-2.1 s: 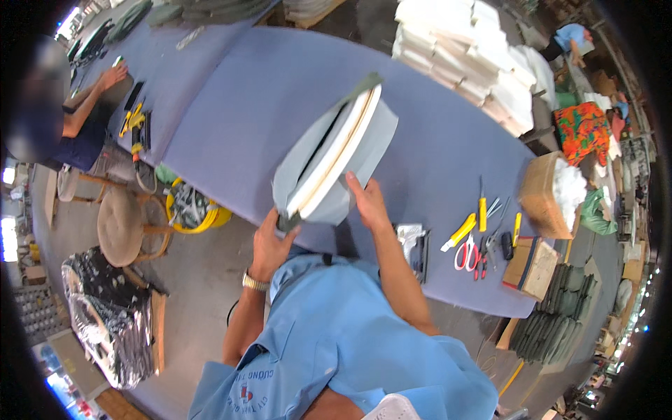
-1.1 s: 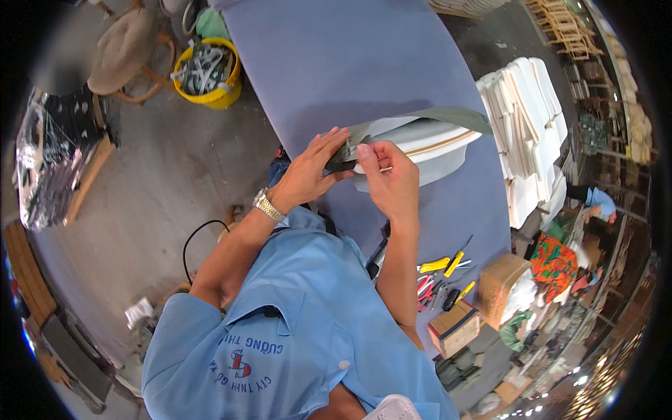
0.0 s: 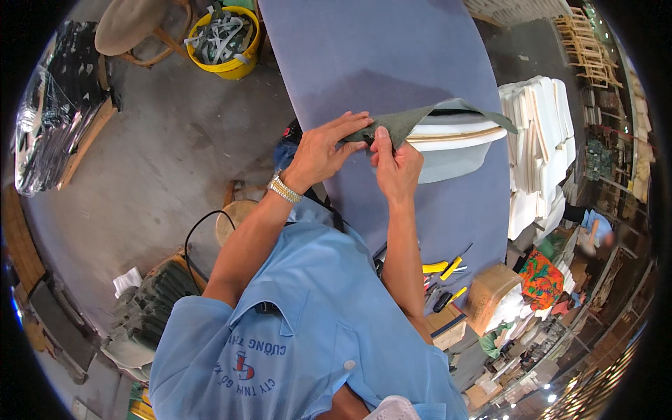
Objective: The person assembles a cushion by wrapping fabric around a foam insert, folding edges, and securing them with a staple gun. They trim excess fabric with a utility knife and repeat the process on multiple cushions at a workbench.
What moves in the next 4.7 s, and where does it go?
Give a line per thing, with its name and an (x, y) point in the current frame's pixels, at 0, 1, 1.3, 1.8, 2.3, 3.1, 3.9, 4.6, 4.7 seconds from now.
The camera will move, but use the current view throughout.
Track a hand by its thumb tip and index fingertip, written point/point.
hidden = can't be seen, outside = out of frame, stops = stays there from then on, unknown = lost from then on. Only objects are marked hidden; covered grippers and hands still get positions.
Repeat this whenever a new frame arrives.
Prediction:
foam cushion with green fabric cover: (436, 134) (432, 126) (428, 124) (428, 126) (429, 133) (433, 124) (427, 152) (355, 122) (361, 115)
left hand: (358, 145)/(366, 118) (338, 118)/(347, 119) (350, 120)/(359, 113) (350, 142)/(360, 113) (355, 167)/(366, 118) (359, 154)/(375, 110) (343, 197)/(373, 157) (305, 50)/(323, 60) (311, 35)/(319, 40)
right hand: (379, 128)/(372, 150) (366, 139)/(347, 145) (364, 138)/(347, 141) (363, 146)/(349, 142) (368, 159)/(357, 152) (397, 166)/(385, 160) (434, 159)/(445, 167) (382, 162)/(393, 130) (388, 153)/(401, 120)

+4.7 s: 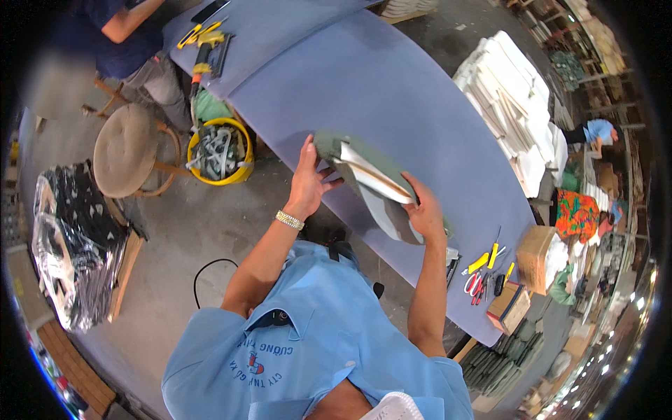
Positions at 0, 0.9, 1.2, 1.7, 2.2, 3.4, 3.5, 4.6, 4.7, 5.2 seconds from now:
foam cushion with green fabric cover: (376, 187) (394, 148) (394, 180) (395, 230) (409, 237) (405, 238) (404, 240) (410, 237) stops
left hand: (314, 145)/(315, 139) (415, 147)/(381, 96) (430, 178)/(422, 161) (432, 210)/(412, 204) (447, 226)/(441, 213) (445, 219)/(447, 212) stops
right hand: (406, 202)/(405, 175) (400, 164)/(411, 151) (397, 194)/(416, 187) (443, 238)/(461, 229) (444, 228)/(448, 223) (454, 220)/(454, 218) (454, 220)/(454, 219) (453, 219)/(452, 222) (454, 219)/(450, 221) (453, 223)/(452, 214)

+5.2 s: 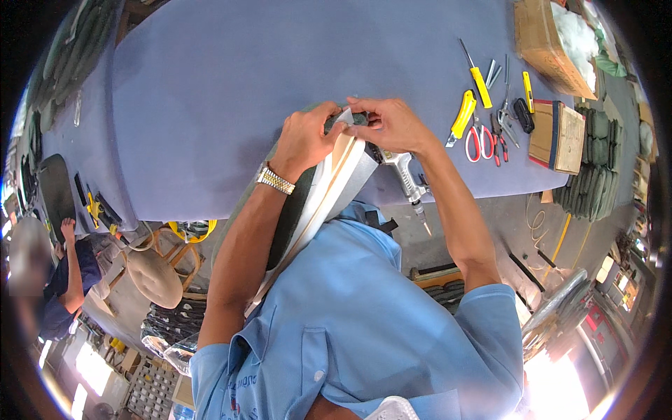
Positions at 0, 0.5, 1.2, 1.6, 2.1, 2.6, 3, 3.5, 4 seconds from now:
foam cushion with green fabric cover: (310, 197) (303, 201) (300, 203) (301, 190) (226, 183) (186, 134) (222, 173) (261, 155) (261, 156)
left hand: (344, 126)/(336, 114) (351, 129)/(346, 117) (354, 131)/(349, 116) (331, 119)/(326, 106) (185, 137)/(184, 125) (173, 224)/(163, 191) (181, 228)/(172, 217) (212, 217)/(219, 215) (209, 223)/(219, 219)
right hand: (353, 125)/(348, 109) (356, 126)/(349, 114) (361, 118)/(361, 117) (346, 98)/(338, 101) (247, 165)/(244, 141) (217, 149)/(192, 130) (262, 227)/(248, 215) (328, 133)/(333, 137) (308, 134)/(312, 152)

